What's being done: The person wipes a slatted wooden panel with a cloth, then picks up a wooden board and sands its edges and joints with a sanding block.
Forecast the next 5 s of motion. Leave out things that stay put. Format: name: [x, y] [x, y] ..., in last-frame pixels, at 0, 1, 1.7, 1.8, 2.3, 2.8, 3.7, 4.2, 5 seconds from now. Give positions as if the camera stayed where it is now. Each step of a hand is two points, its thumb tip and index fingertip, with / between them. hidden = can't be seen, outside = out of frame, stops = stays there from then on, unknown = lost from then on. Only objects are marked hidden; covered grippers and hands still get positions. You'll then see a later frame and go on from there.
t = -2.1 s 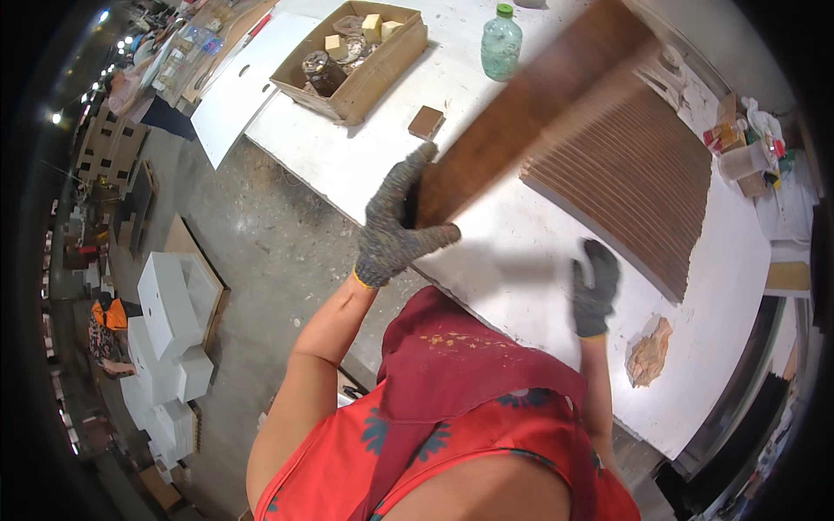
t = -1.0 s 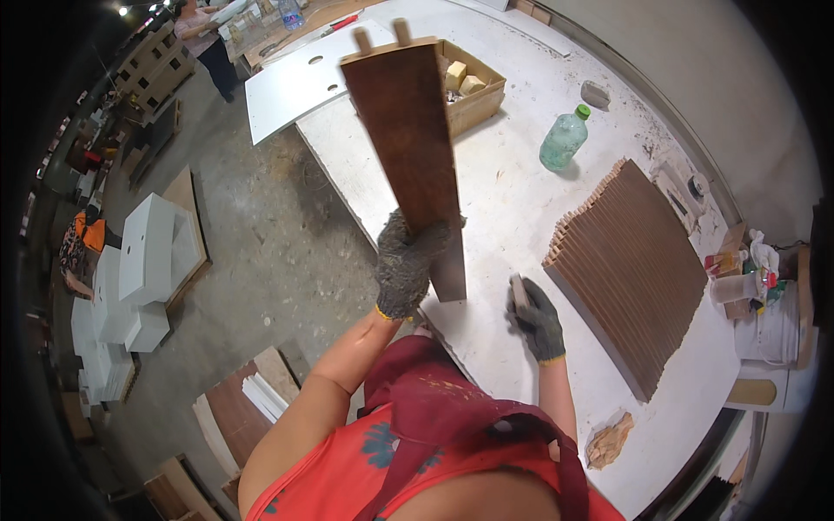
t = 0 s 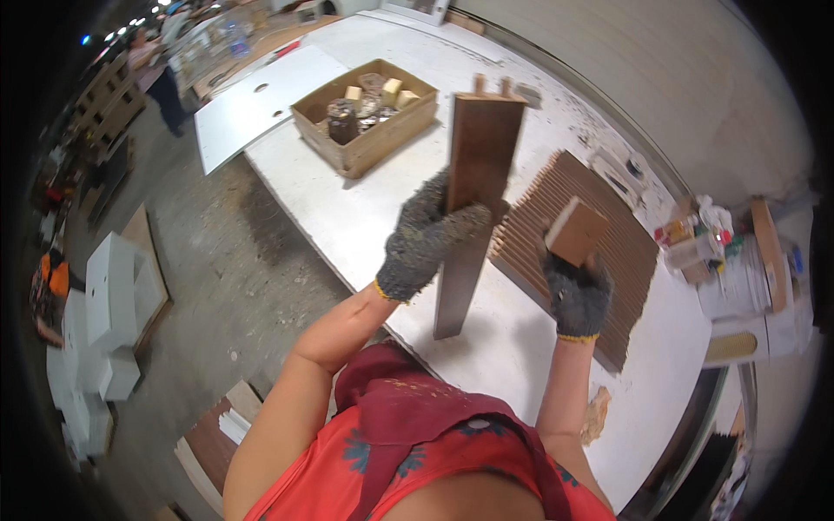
dark wooden board with dowels: [472, 208] [489, 197] [475, 206] [477, 206] [487, 195] [473, 204] [477, 211] [436, 196] [390, 191]
brown sanding block: [576, 232] [556, 178] [534, 159] [538, 158] [578, 133] [536, 158] [576, 135] [535, 142] [478, 304]
left hand: [481, 211]/[477, 175] [499, 224]/[490, 184] [489, 234]/[482, 184] [493, 233]/[485, 184] [502, 227]/[493, 189] [491, 231]/[483, 190] [489, 236]/[475, 194] [409, 194]/[399, 164] [365, 186]/[350, 154]
right hand: [595, 254]/[573, 221] [506, 225]/[556, 182] [499, 214]/[531, 162] [505, 213]/[538, 162] [557, 154]/[589, 119] [505, 213]/[537, 155] [553, 145]/[576, 114] [510, 179]/[548, 128] [468, 320]/[469, 301]

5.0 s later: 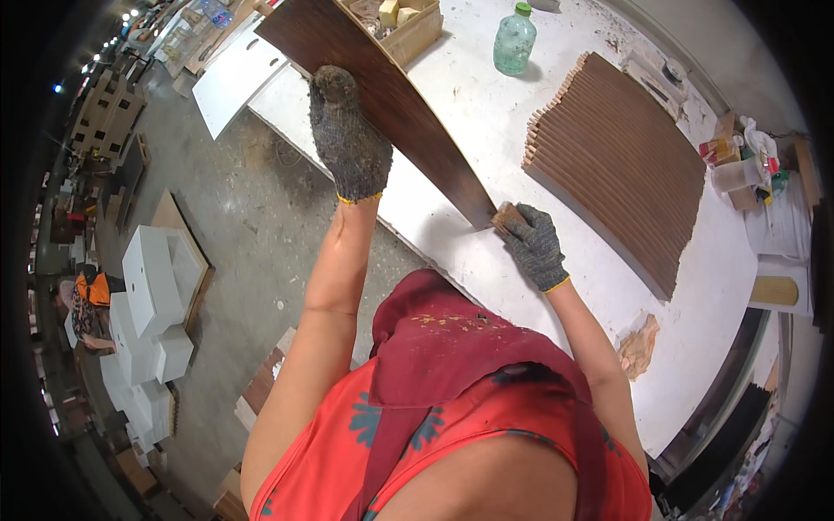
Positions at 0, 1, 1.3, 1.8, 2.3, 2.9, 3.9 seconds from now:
dark wooden board with dowels: [391, 104] [375, 78] [366, 119] [360, 125] [353, 136] [350, 135] [363, 124]
brown sanding block: [509, 220] [411, 88] [478, 220] [522, 230] [534, 229] [511, 212] [501, 213]
left hand: [363, 106]/[335, 75] [363, 101]/[367, 67] [286, 89]/[344, 50] [290, 78]/[329, 42] [275, 91]/[308, 40] [258, 114]/[272, 57] [246, 99]/[297, 36]
right hand: [506, 238]/[504, 218] [433, 151]/[421, 96] [476, 243]/[472, 220] [521, 245]/[524, 226] [532, 245]/[539, 221] [509, 229]/[517, 201] [493, 237]/[503, 210]

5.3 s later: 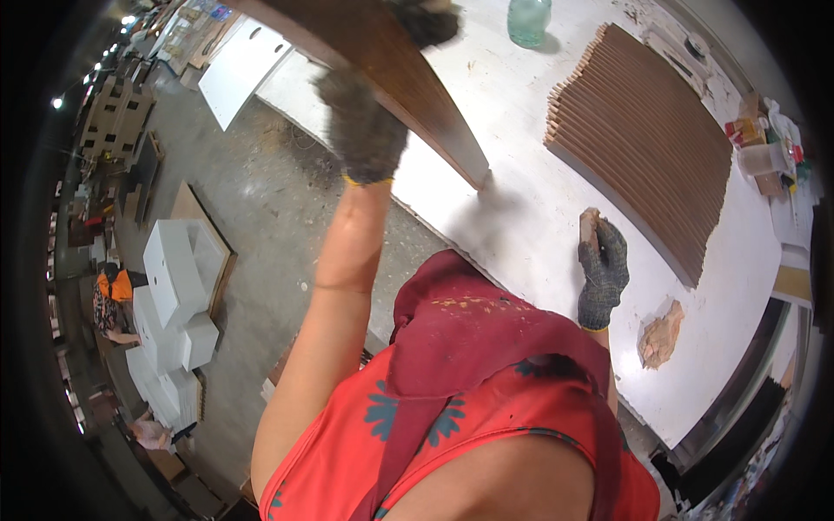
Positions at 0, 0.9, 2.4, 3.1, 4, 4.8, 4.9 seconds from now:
dark wooden board with dowels: [397, 72] [467, 129] [489, 134] [467, 127] [373, 114] [361, 109] [359, 109]
brown sanding block: [590, 228] [552, 252] [524, 264] [590, 251] [540, 253] [513, 272] [522, 268]
left hand: [291, 85]/[350, 23] [420, 81]/[491, 85] [433, 59]/[524, 50] [400, 64]/[469, 60] [288, 139]/[354, 48] [279, 127]/[337, 33] [275, 124]/[332, 33]
right hand: [581, 241]/[599, 221] [535, 278]/[555, 250] [522, 291]/[525, 264] [578, 276]/[593, 247] [533, 277]/[553, 237] [519, 296]/[526, 257] [521, 297]/[527, 256]

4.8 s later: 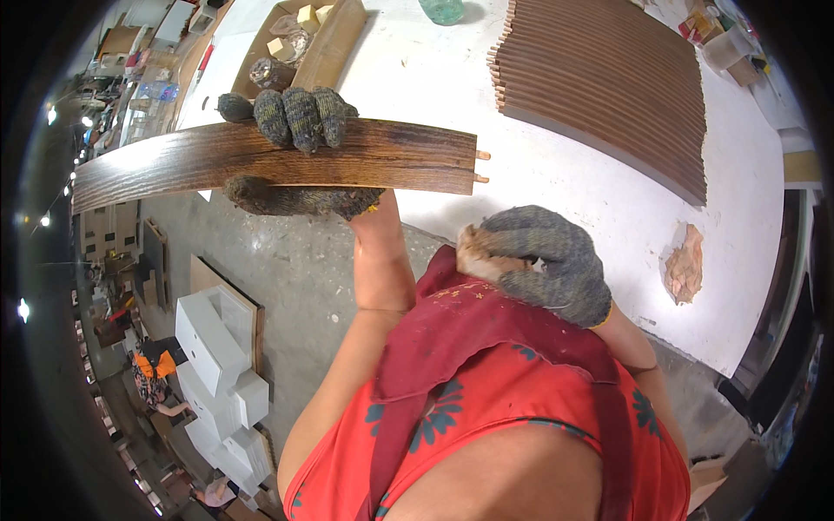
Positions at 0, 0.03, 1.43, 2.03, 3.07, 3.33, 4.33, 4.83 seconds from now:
dark wooden board with dowels: [280, 159] [278, 159] [385, 127] [423, 128] [430, 123] stops
brown sanding block: [486, 254] [494, 247] [586, 186] [529, 198] [483, 215] [525, 209] [505, 211] [478, 214]
left hand: [220, 201]/[231, 106] [217, 200]/[227, 107] [352, 111]/[402, 101] [412, 131]/[438, 124] [432, 135]/[459, 129] stops
right hand: [501, 276]/[493, 235] [504, 277]/[495, 233] [598, 201]/[593, 170] [538, 226]/[532, 187] [499, 245]/[478, 225] [531, 237]/[509, 211] [511, 238]/[494, 217] [489, 238]/[468, 219]

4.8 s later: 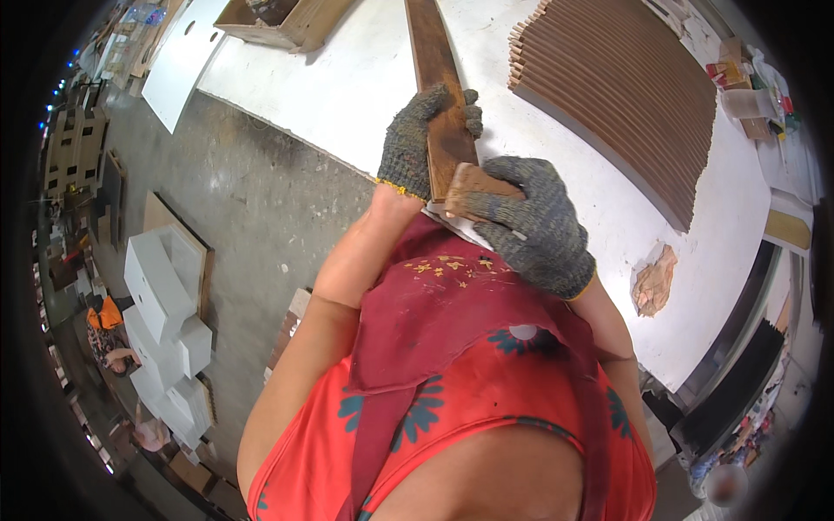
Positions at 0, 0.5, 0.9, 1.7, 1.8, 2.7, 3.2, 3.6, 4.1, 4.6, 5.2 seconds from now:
dark wooden board with dowels: [440, 85] [443, 84] [461, 81] [435, 97] [430, 98] [388, 95] [395, 96] [393, 91] [386, 66] [387, 79] [383, 79]
brown sanding block: [478, 193] [504, 194] [442, 189] [541, 143] [545, 156] [551, 214] [557, 192] [554, 189] [565, 189] [565, 190] [596, 210]
left hand: [439, 93]/[467, 93] [435, 90]/[464, 88] [448, 98]/[476, 99] [420, 109]/[441, 111] [412, 115]/[432, 118] [349, 121]/[394, 114] [361, 121]/[402, 116] [383, 117]/[379, 106] [377, 115]/[353, 85] [382, 116]/[360, 95] [375, 115]/[359, 94]
right hand: [483, 220]/[467, 196] [506, 226]/[500, 196] [450, 220]/[425, 196] [577, 143]/[529, 125] [577, 154]/[534, 138] [557, 192]/[553, 186] [542, 188]/[577, 153] [538, 193]/[561, 161] [580, 190]/[568, 165] [582, 194]/[567, 165] [623, 222]/[597, 186]

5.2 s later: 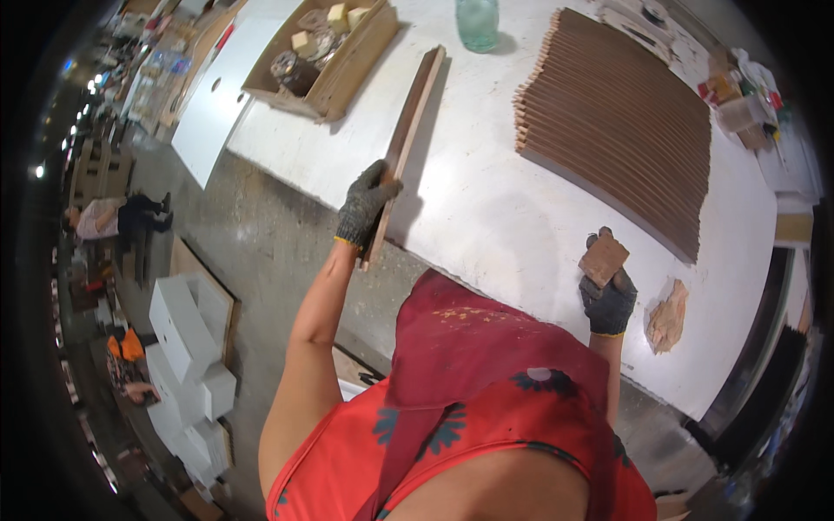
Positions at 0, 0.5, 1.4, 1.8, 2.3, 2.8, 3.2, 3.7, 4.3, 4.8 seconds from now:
dark wooden board with dowels: [401, 146] [406, 135] [387, 135] [391, 139] [421, 104] [424, 118] stops
brown sanding block: [603, 258] [624, 281] [639, 300] [633, 296] [673, 293] [686, 270] [715, 319] [743, 212] [712, 181] [720, 168]
dark wooden board with dowels: [610, 201] [610, 201] [610, 201] [610, 201] [610, 201] [609, 203] [613, 252] [607, 152] [583, 148] [577, 141]
green plastic bottle: [477, 22] [477, 22] [477, 1] stops
left hand: [397, 184]/[381, 163] [442, 105]/[408, 73] [468, 18]/[449, 5] [400, 137]/[391, 107] [437, 125]/[430, 93] [507, 165]/[497, 132] [470, 220]/[474, 188] [618, 205]/[634, 120] [591, 185]/[609, 107] [586, 191]/[610, 117]
right hand: [629, 267]/[603, 234] [652, 311]/[639, 270] [634, 317]/[642, 292] [617, 289]/[632, 286] [678, 302]/[679, 289] [688, 274]/[691, 265] [712, 316]/[719, 304] [724, 270]/[750, 187] [667, 206]/[737, 175] [686, 180]/[738, 149]

